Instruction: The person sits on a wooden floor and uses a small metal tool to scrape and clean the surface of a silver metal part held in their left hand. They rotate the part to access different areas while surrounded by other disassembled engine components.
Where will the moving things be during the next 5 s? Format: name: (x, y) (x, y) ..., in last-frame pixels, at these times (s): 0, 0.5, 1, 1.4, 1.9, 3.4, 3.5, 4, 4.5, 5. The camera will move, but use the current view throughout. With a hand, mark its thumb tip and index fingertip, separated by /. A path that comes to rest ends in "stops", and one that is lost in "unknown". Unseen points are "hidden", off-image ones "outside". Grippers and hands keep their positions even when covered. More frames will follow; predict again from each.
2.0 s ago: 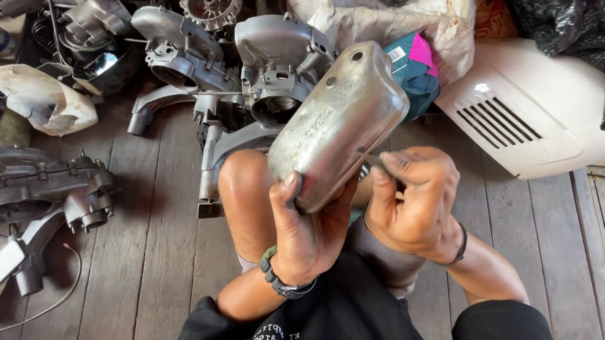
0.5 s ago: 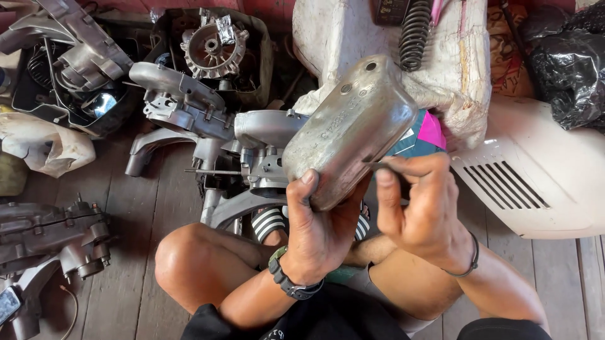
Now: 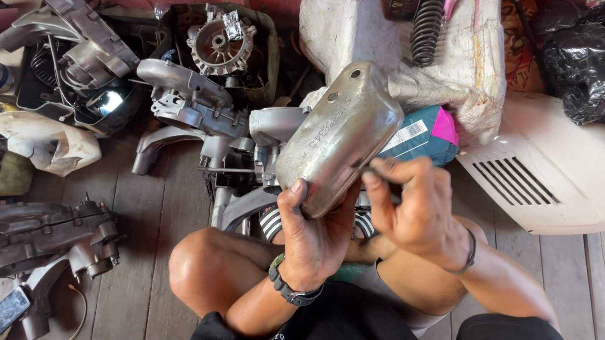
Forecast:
silver metal cover with two holes: (339, 137) (336, 136) (379, 114) (357, 122) (344, 126) (367, 127) (363, 128) (361, 128) (358, 129) (356, 131)
small flat grey scraping tool: (367, 169) (371, 161) (387, 156) (391, 144) (380, 156) (364, 180) (384, 164) (383, 166) (389, 168) (369, 178)
left hand: (297, 182)/(324, 155) (296, 184)/(324, 150) (326, 151)/(361, 146) (312, 152)/(351, 139) (299, 159)/(339, 141) (311, 162)/(353, 148) (311, 161)/(344, 150) (308, 161)/(344, 153) (302, 167)/(340, 147) (305, 166)/(345, 151)
right hand: (365, 173)/(389, 170) (372, 167)/(393, 147) (391, 161)/(398, 154) (395, 149)/(402, 144) (376, 161)/(390, 152) (368, 185)/(387, 185) (386, 170)/(406, 163) (385, 172)/(406, 164) (389, 173)/(410, 169) (372, 181)/(391, 176)

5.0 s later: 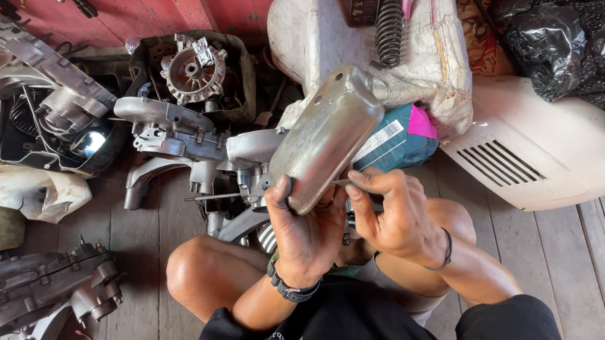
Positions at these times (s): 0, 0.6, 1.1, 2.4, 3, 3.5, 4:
small flat grey scraping tool: (345, 182) (356, 164) (349, 174) (344, 184) stops
right hand: (349, 185)/(365, 177) (359, 169)/(380, 164) (359, 172)/(363, 171) (351, 182)/(359, 183) (350, 183)/(357, 180) (349, 192)/(360, 185) (347, 191)/(358, 183)

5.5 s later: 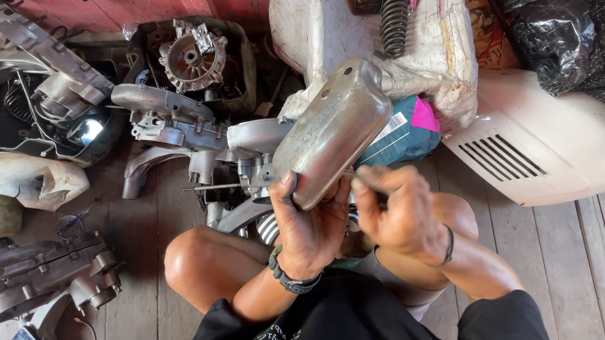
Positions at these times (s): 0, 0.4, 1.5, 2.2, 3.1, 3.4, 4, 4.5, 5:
silver metal cover with two holes: (332, 132) (334, 131) (329, 133) (329, 131) (327, 134) (329, 134) (331, 136) (334, 138) (344, 140)
small flat grey scraping tool: (352, 174) (348, 180) (349, 184) (352, 182) (360, 174) (369, 166) (369, 171) (372, 172) (381, 163)
left hand: (282, 172)/(319, 159) (285, 173)/(320, 160) (285, 180)/(321, 158) (286, 183)/(320, 157) (283, 182)/(314, 154) (283, 183)/(315, 156) (285, 184)/(313, 153) (286, 185)/(317, 156) (291, 182)/(327, 155)
right hand: (356, 180)/(369, 172) (358, 179)/(368, 174) (357, 181)/(365, 180) (358, 185)/(370, 181) (368, 172)/(376, 173) (380, 165)/(388, 163) (377, 170)/(385, 170) (378, 167)/(384, 167) (385, 159)/(388, 161)

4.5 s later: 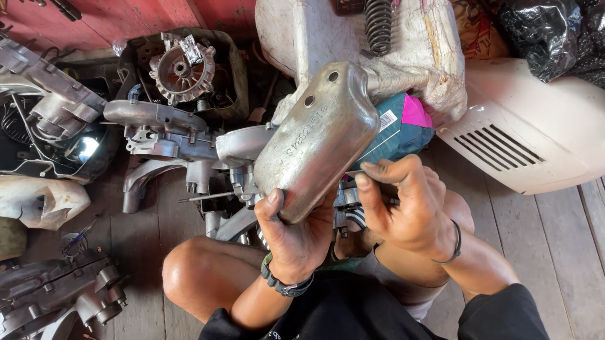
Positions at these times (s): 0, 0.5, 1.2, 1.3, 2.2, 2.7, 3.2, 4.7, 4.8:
silver metal cover with two holes: (318, 141) (327, 142) (324, 139) (324, 140) (320, 140) (321, 142) (327, 144) (356, 143) (354, 138)
small flat grey scraping tool: (356, 172) (363, 163) (378, 149) (358, 167) (379, 154) (374, 159) (382, 157) (413, 107) (406, 107)
left hand: (272, 191)/(303, 159) (277, 187)/(312, 158) (273, 183)/(310, 162) (273, 182)/(309, 164) (272, 186)/(304, 161) (270, 185)/(302, 162) (272, 185)/(305, 166) (368, 209)/(329, 126) (360, 194)/(330, 109)
right hand: (362, 167)/(368, 166) (366, 159)/(371, 161) (384, 147)/(390, 142) (371, 163)/(379, 157) (379, 153)/(388, 150) (382, 157)/(388, 160) (380, 153)/(387, 158) (383, 135)/(413, 86) (374, 139)/(407, 84)

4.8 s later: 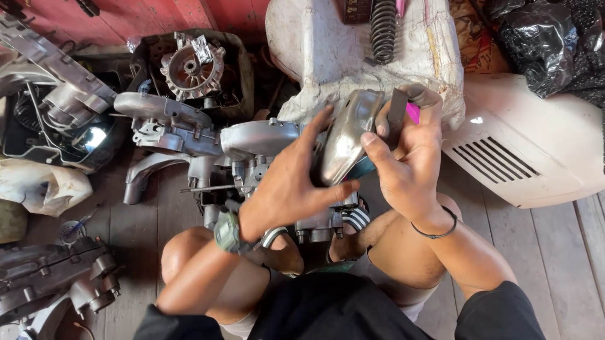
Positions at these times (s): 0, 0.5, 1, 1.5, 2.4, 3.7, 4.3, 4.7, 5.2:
silver metal cover with two holes: (348, 137) (306, 139) (298, 141) (301, 143) (300, 147) (303, 152) stops
small flat grey scraping tool: (398, 110) (341, 138) (329, 157) (333, 162) (331, 157) (321, 175) (329, 161) (330, 166) (332, 167)
left hand: (351, 192)/(327, 109) (319, 189)/(290, 110) (313, 193)/(269, 108) (312, 196)/(271, 109) (315, 193)/(276, 110) (311, 201)/(284, 113) stops
right hand: (366, 139)/(400, 88) (343, 140)/(347, 131) (328, 159)/(336, 144) (333, 167)/(332, 156) (333, 160)/(343, 148) (323, 182)/(335, 174) (333, 165)/(345, 159) (332, 171)/(347, 165) (335, 170)/(352, 166)

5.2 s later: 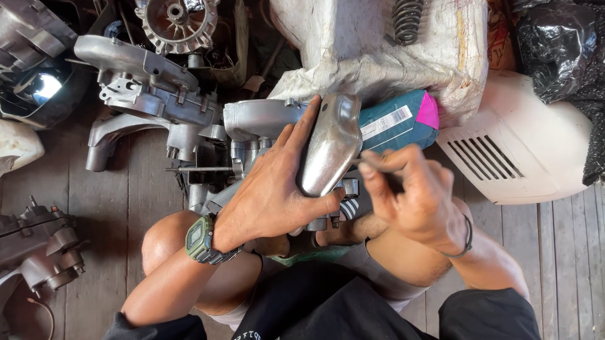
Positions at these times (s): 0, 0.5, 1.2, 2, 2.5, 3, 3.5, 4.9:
silver metal cover with two holes: (331, 144) (330, 146) (332, 145) (319, 161) stops
small flat grey scraping tool: (360, 161) (350, 171) (346, 173) (360, 163) (353, 171) (361, 163) (363, 163) (354, 179)
left hand: (334, 201)/(313, 96) (334, 203)/(313, 98) (337, 200)/(315, 99) (320, 151)/(327, 124) (325, 135)/(328, 150) (322, 140)/(325, 149) (321, 140)/(324, 151) (316, 136)/(323, 151)
right hand: (362, 165)/(384, 163) (354, 178)/(372, 171) (349, 178)/(362, 170) (362, 166)/(378, 160) (355, 172)/(366, 170) (365, 164)/(372, 161) (367, 164)/(375, 164) (363, 177)/(370, 182)

